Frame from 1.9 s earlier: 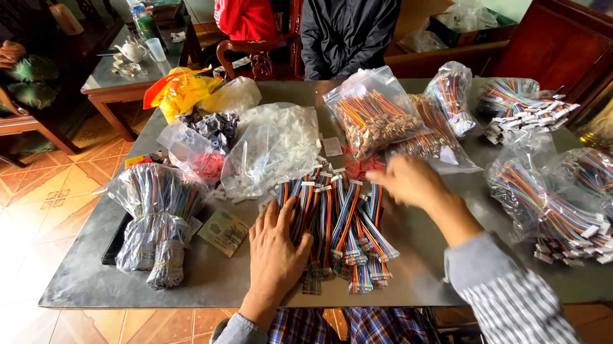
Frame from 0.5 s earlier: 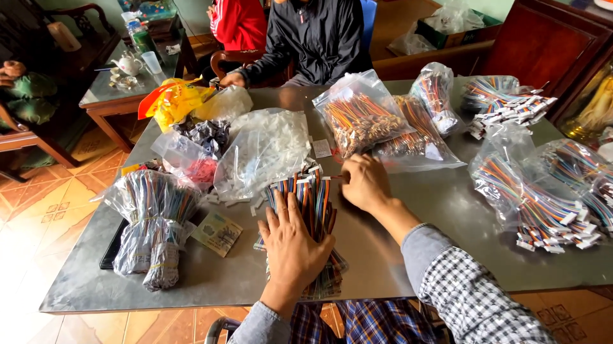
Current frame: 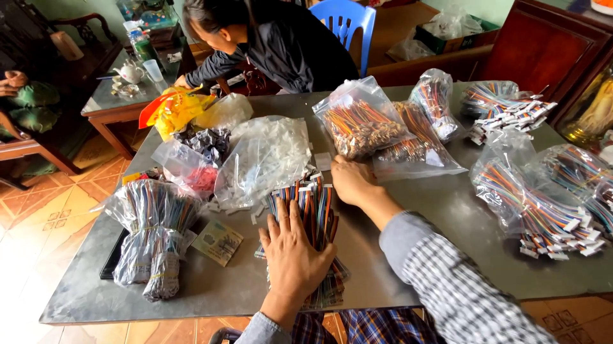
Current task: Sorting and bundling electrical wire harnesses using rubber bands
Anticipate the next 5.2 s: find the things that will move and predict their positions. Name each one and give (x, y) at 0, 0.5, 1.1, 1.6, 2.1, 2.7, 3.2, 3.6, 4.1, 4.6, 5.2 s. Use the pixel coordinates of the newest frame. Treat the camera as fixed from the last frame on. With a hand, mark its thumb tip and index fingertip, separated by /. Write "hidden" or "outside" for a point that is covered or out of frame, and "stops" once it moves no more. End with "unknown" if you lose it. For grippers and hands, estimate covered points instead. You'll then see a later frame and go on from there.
pile of multicolored ribbon wire harnesses: (306, 237) (307, 236) (308, 234) (303, 234) (329, 235) (323, 231) (330, 229) (322, 230) stops
heap of small red sleeves: hidden (356, 178) (360, 181) (363, 183) (370, 198) (373, 195) (374, 196) (378, 199) stops
clear bag of white connectors: (263, 161) (263, 161) (263, 161) (263, 161) (263, 161) (263, 161) (263, 161) (263, 161) (263, 161) (263, 161) (278, 152)
left hand: (330, 245)/(291, 200) (330, 244)/(290, 200) (328, 246)/(291, 199) (325, 244)/(294, 195) (359, 229)/(312, 196) (288, 154)/(279, 161) (377, 260)/(361, 199) (351, 256)/(331, 217) (355, 260)/(334, 219) (270, 213)/(272, 207) (258, 163)/(253, 146)
right hand: (345, 177)/(334, 176) (385, 172)/(362, 157) (341, 182)/(334, 178) (359, 197)/(357, 185) (377, 208)/(382, 194) (378, 206)/(382, 195) (382, 210)/(378, 196) (438, 169)/(439, 168) (415, 168)/(422, 165) (403, 201)/(403, 194) (405, 202)/(404, 196)

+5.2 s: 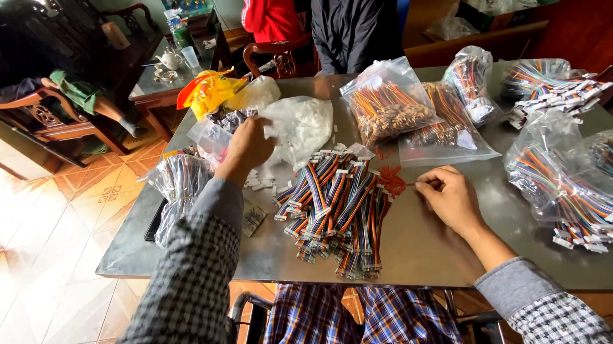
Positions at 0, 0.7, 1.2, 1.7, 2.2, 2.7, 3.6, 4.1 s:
pile of multicolored ribbon wire harnesses: (337, 210) (344, 215) (362, 223) (347, 224) (334, 220) (334, 215) (329, 208) (318, 204)
left hand: (277, 142)/(272, 126) (361, 197)/(318, 164) (375, 224)/(349, 180) (342, 224)/(319, 183) (323, 209)/(306, 185) (322, 208)/(304, 183) (367, 238)/(334, 174) (325, 175)/(325, 162)
right hand: (421, 186)/(420, 179) (415, 181)/(421, 184) (388, 213)/(401, 182) (376, 207)/(382, 190) (368, 206)/(370, 193) (355, 166)/(351, 160) (442, 151)/(431, 152) (410, 185)/(410, 182)

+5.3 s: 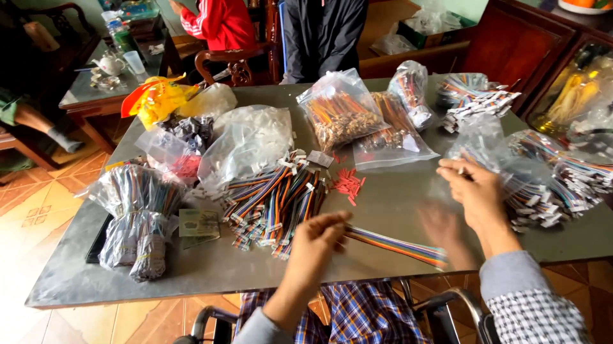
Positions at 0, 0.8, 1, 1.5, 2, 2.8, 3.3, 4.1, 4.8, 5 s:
rainbow ribbon cable: (393, 246) (389, 213) (386, 221) (380, 219) (379, 215) (389, 221) (392, 228) (399, 217) (463, 213) (463, 213)
small thin metal tool: (464, 173) (395, 222) (373, 237) (371, 231) (369, 226) hidden hidden (392, 216) (362, 199) (360, 200)
left hand: (340, 222)/(350, 213) (342, 227)/(343, 217) (344, 227)/(347, 220) (343, 226)/(345, 220) (342, 225)/(344, 221) (354, 232)/(356, 228) (351, 229)/(350, 225) (349, 213)/(339, 202) (287, 140)/(287, 139) (280, 131)/(279, 129)
right hand: (441, 170)/(441, 163) (351, 236)/(345, 218) (348, 238)/(345, 220) (356, 222)/(353, 208) (354, 227)/(352, 219) (361, 233)/(374, 246) (358, 233)/(373, 247) (390, 221)/(388, 220) (352, 202)/(356, 200) (352, 202)/(354, 202)

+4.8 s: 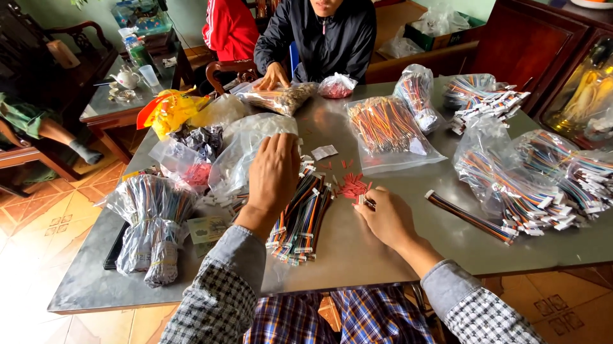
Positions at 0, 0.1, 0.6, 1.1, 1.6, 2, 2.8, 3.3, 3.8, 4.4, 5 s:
rainbow ribbon cable: hidden hidden (303, 180) (390, 212) (392, 224) (391, 225) (392, 221) (445, 217) (454, 220) stops
small thin metal tool: (369, 204) (367, 205) (421, 205) (383, 236) (372, 244) (375, 233) hidden hidden (378, 190) (385, 189) (404, 191)
left hand: (294, 148)/(293, 147) (286, 140)/(285, 138) (278, 148)/(288, 137) (345, 225)/(346, 216) (353, 229)/(357, 223) (354, 229)/(353, 223) (358, 229)/(356, 225) (302, 183)/(299, 168) (302, 171)/(302, 169) (304, 196)/(304, 185) (280, 150)/(281, 148)
right hand: (359, 208)/(363, 205) (359, 208)/(362, 207) (399, 206)/(397, 194) (373, 234)/(360, 208) (363, 240)/(350, 217) (370, 231)/(382, 244) (364, 232)/(380, 244) (415, 215)/(425, 194) (373, 191)/(367, 180) (381, 191)/(379, 185) (389, 193)/(386, 186)

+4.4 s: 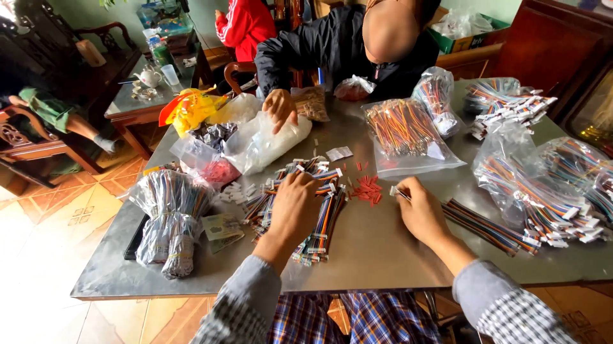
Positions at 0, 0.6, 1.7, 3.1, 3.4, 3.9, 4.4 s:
rainbow ribbon cable: hidden hidden (407, 225) (402, 222) (401, 222) (381, 226) (444, 212)
small thin metal tool: (403, 194) (423, 197) (387, 241) hidden hidden (401, 224) hidden
left hand: (321, 198)/(322, 187) (301, 152)/(301, 150) (362, 229)/(364, 223) (367, 229)/(368, 226) (368, 229)/(369, 226) (359, 226)/(359, 223) (334, 205)/(337, 199)
right hand: (399, 196)/(397, 190) (407, 199)/(405, 191) (371, 238)/(363, 221) (378, 232)/(386, 245) (374, 232)/(382, 246) (387, 245)/(387, 215) (420, 219)/(428, 203)

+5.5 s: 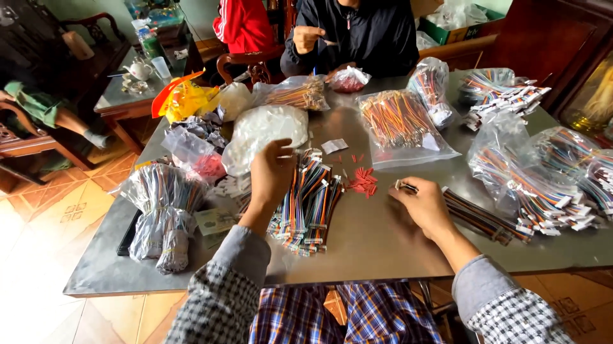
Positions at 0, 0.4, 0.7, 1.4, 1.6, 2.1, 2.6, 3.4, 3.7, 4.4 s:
pile of multicolored ribbon wire harnesses: (302, 201) (300, 198) (299, 194) (314, 182) (314, 182) (320, 180) (331, 164) (334, 161) (333, 162) (335, 147)
flat zip bag of orange wires: (402, 126) (402, 126) (402, 126) (402, 126) (402, 126) (402, 126) (402, 126) (400, 127) (417, 129) (416, 127)
small thin metal tool: (408, 187) (411, 186) (409, 172) (409, 173) (410, 172) hidden hidden hidden hidden hidden
left hand: (293, 157)/(289, 139) (326, 269)/(302, 190) (342, 253)/(317, 199) (263, 201)/(259, 185) (269, 200)/(272, 185) (347, 237)/(306, 182) (356, 207)/(315, 167) (351, 207)/(319, 165) (346, 205)/(316, 165) (346, 181)/(320, 152)
right hand: (389, 190)/(391, 185) (393, 188)/(393, 187) (390, 173)/(402, 179) (399, 172)/(391, 177) (400, 167)/(390, 173) (442, 210)/(462, 189) (444, 198)/(452, 197) (384, 135)/(383, 127) (408, 135)/(404, 129) (382, 170)/(393, 159)

